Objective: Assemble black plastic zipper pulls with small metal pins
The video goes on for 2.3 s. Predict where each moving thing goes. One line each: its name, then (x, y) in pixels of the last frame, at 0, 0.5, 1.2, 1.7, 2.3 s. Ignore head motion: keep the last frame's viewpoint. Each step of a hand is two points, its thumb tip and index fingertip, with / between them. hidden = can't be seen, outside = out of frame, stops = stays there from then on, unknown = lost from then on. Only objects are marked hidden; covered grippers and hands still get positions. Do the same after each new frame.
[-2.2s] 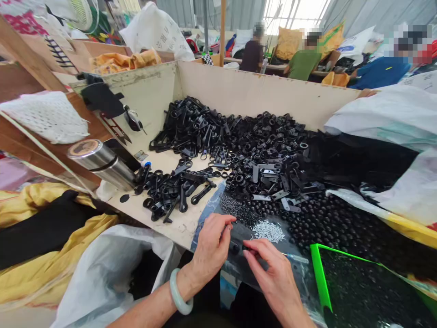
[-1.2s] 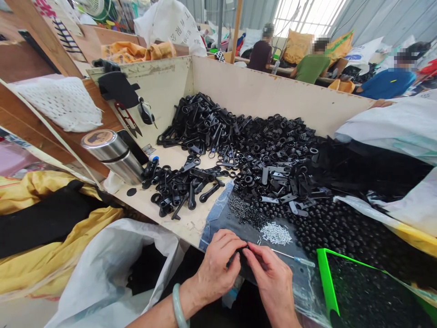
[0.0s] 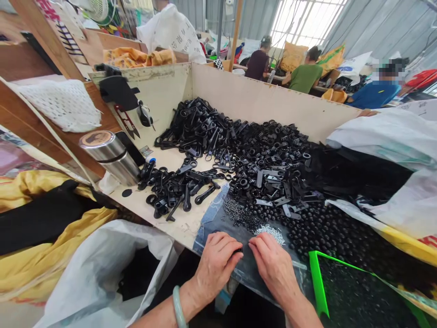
black plastic zipper pull: (239, 251) (236, 252) (233, 257) stops

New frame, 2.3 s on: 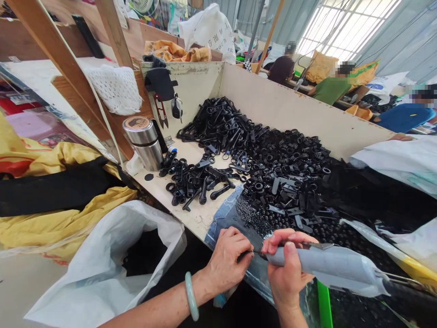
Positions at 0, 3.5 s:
gray electric screwdriver: (328, 264) (362, 319)
left hand: (252, 254)/(252, 256) (224, 263)/(228, 249)
right hand: (285, 240)/(293, 240) (270, 247)/(265, 251)

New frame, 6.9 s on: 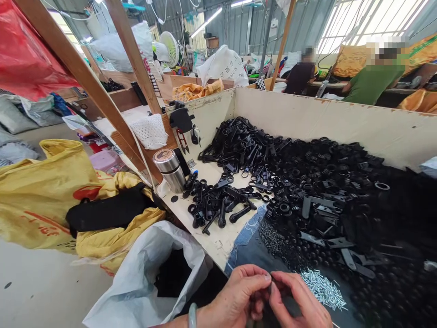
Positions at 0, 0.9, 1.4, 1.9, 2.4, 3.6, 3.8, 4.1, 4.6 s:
black plastic zipper pull: hidden (252, 264) (256, 274) (265, 282) (263, 281) (262, 285) (260, 284) stops
left hand: (272, 276)/(266, 279) (235, 276)/(248, 285) (254, 282)/(254, 273) (270, 294)/(268, 274) (273, 302)/(270, 287) (265, 302)/(264, 290) unknown

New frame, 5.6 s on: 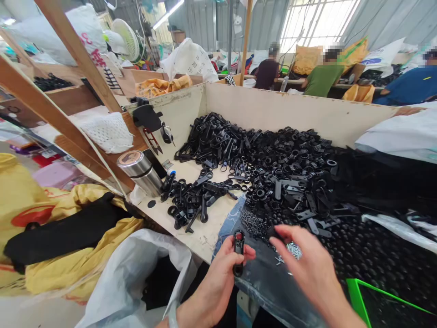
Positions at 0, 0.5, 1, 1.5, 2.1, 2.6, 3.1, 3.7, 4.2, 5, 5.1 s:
black plastic zipper pull: (238, 252) (248, 251) (246, 256) (245, 256) (249, 261) (256, 262) (260, 271) (257, 274) (257, 272) stops
left hand: (243, 259)/(249, 245) (247, 249)/(251, 242) (249, 253)/(248, 249) (248, 250)/(252, 246) (247, 258)/(253, 262) (296, 239)/(298, 241) (266, 270)/(270, 267) (262, 273)/(268, 267) (262, 272)/(267, 266) (261, 271)/(267, 271) (261, 269)/(267, 270)
right hand: (273, 238)/(273, 229) (252, 260)/(249, 252) (249, 265)/(245, 253) (250, 276)/(244, 270) (259, 273)/(251, 262) (262, 272)/(253, 268) (315, 251)/(309, 248) (303, 248)/(300, 248) (274, 277)/(268, 273) (270, 282)/(259, 270) (270, 282)/(260, 267)

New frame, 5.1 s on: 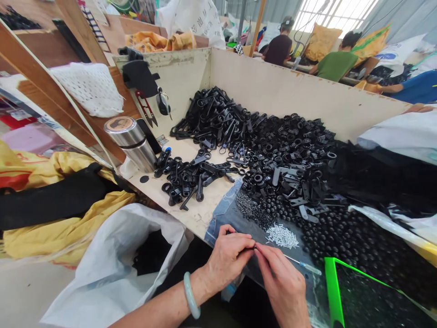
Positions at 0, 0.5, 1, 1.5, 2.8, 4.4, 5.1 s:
gray electric screwdriver: outside outside outside (369, 274) (316, 246) hidden hidden
left hand: (253, 248)/(259, 249) (257, 253)/(259, 246) (256, 252)/(258, 249) (255, 251)/(261, 252) (257, 253)/(259, 252) (231, 180)/(234, 184) (223, 222)/(226, 225)
right hand: (262, 259)/(254, 246) outside outside (312, 241)/(314, 244) (271, 231)/(274, 241) unknown

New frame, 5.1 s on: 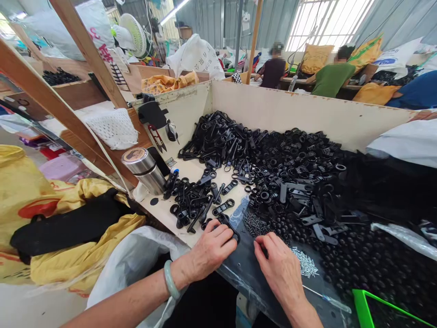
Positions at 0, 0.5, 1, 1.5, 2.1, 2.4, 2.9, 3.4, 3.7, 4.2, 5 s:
black plastic zipper pull: (229, 228) (237, 238) (246, 249) (232, 248) stops
left hand: (230, 245)/(234, 248) (241, 235)/(239, 233) (244, 245)/(247, 243) (236, 227)/(240, 228) (243, 229)/(242, 230) (240, 234)/(240, 240) (260, 271)/(261, 282) (266, 274)/(265, 288) (267, 277)/(264, 289) (260, 281)/(253, 285) (234, 261)/(235, 262)
right hand: (257, 241)/(257, 245) (255, 258)/(252, 261) (262, 257)/(256, 255) (263, 261)/(258, 261) (263, 260)/(258, 262) (260, 264)/(256, 266) (267, 268)/(264, 269) (266, 281)/(263, 280) (266, 289)/(261, 284) (267, 294)/(259, 286) unknown

